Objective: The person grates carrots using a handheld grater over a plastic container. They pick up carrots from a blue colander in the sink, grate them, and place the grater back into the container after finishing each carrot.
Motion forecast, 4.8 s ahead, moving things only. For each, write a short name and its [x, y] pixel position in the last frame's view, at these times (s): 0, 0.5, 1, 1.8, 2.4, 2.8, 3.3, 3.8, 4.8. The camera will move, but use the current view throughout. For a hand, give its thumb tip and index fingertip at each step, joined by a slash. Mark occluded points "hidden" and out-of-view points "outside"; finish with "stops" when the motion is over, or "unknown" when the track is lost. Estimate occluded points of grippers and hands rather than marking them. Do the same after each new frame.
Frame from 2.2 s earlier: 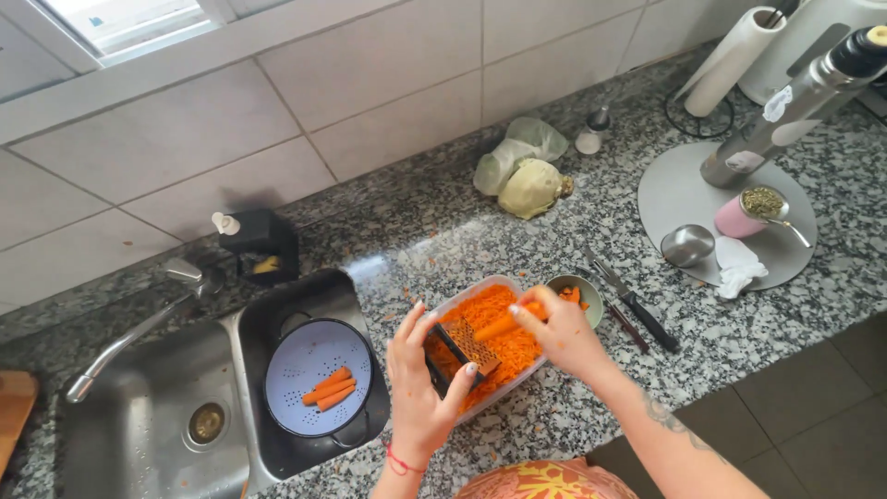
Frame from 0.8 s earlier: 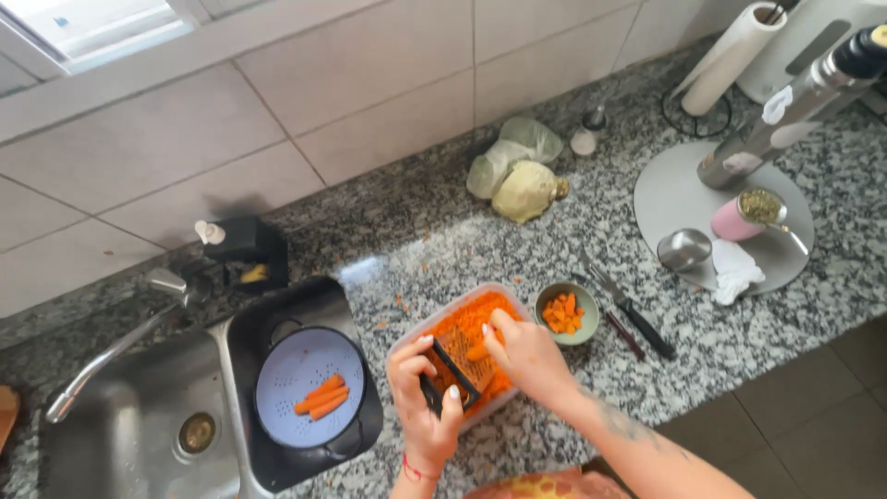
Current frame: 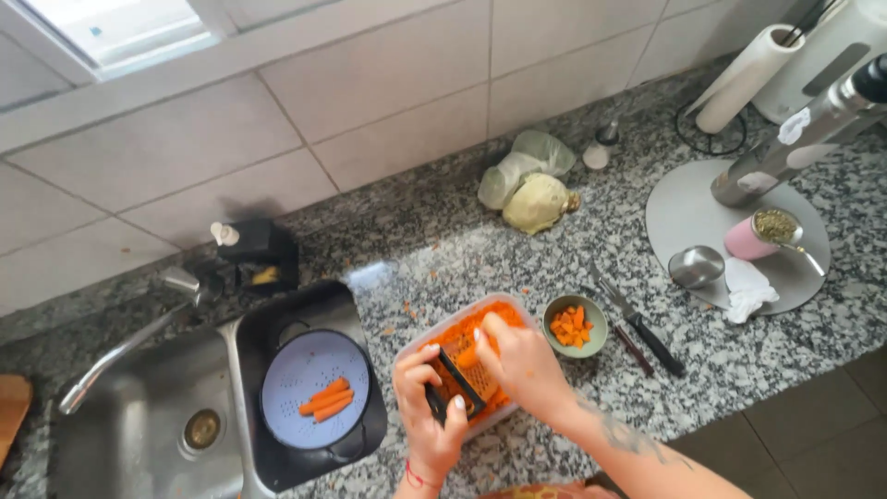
peeled carrot: [475, 353] [475, 343] [487, 336] [491, 352] [491, 363] [502, 366] [489, 374] [488, 354] [490, 360]
right hand: [478, 335]/[497, 354] [475, 326]/[489, 340] [474, 341]/[488, 351] [488, 345]/[501, 359] [486, 351]/[497, 361] [499, 371]/[496, 362] [484, 353]/[500, 368] stops

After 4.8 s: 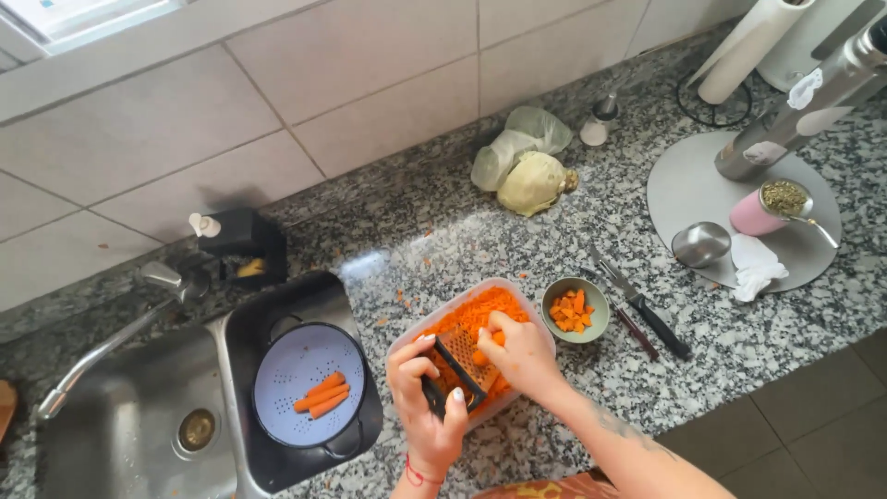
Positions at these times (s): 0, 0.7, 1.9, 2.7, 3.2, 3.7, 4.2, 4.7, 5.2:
right hand: [482, 334]/[498, 349] [469, 332]/[488, 348] [459, 325]/[479, 340] [466, 324]/[483, 340] [467, 339]/[477, 349] [470, 336]/[483, 348] [468, 337]/[481, 348] [459, 340]/[469, 354] [467, 339]/[476, 346]

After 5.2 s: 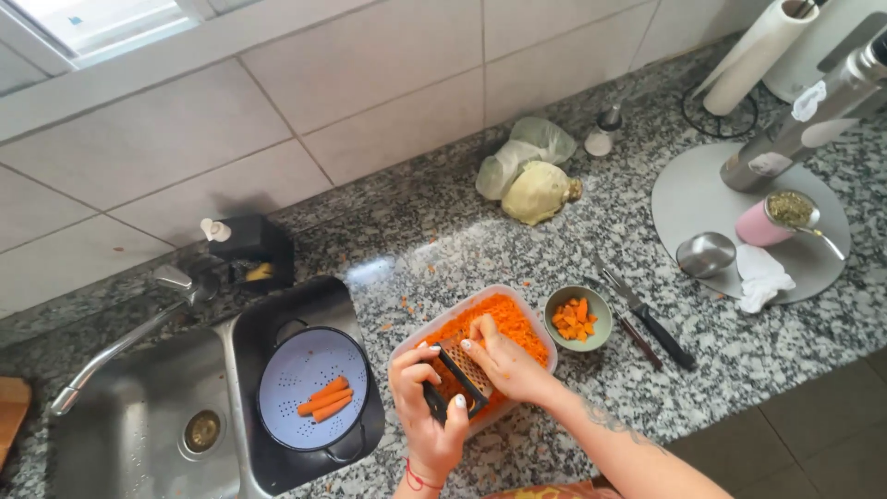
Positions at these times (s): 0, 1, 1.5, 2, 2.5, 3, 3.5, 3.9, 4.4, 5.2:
right hand: [467, 341]/[477, 348] [472, 342]/[481, 351] [469, 351]/[474, 354] [473, 347]/[484, 356] [474, 348]/[487, 359] [466, 357]/[482, 369] stops

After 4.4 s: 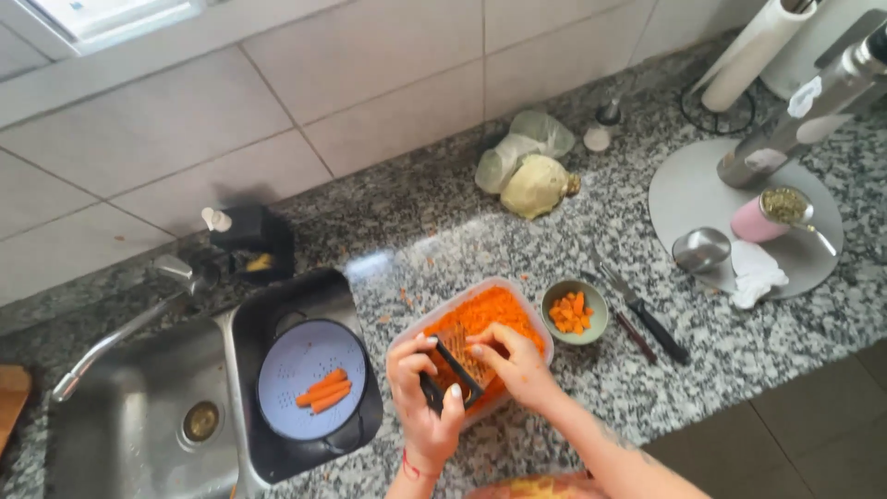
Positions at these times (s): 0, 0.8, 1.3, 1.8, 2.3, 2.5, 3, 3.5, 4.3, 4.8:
right hand: [473, 344]/[477, 352] [469, 347]/[480, 358] [473, 342]/[486, 357] [471, 340]/[485, 355] [463, 338]/[477, 355] [462, 342]/[476, 354] [461, 337]/[476, 350] [464, 340]/[480, 353] [463, 344]/[481, 359] [471, 352]/[489, 366]

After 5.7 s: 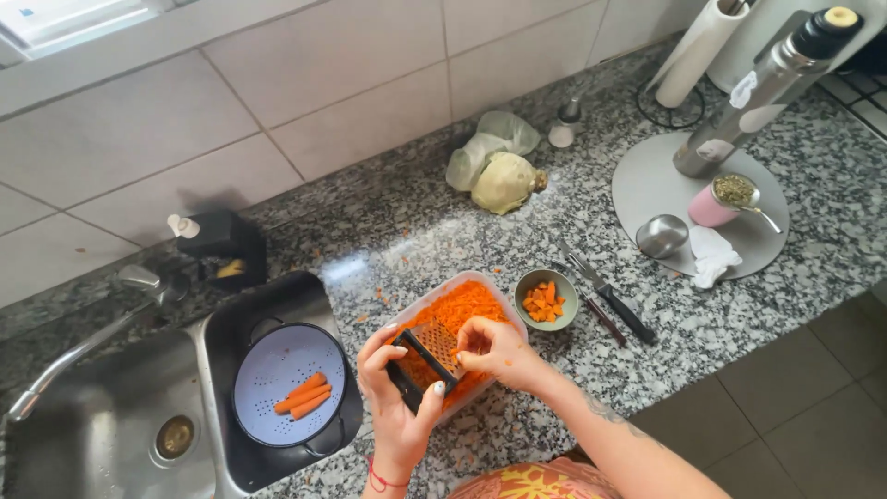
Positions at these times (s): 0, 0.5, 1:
left hand: [434, 378]/[406, 355] [256, 375]/[253, 372] [301, 386]/[309, 378]
right hand: [458, 352]/[463, 350] [517, 307]/[520, 294] [486, 301]/[480, 296]

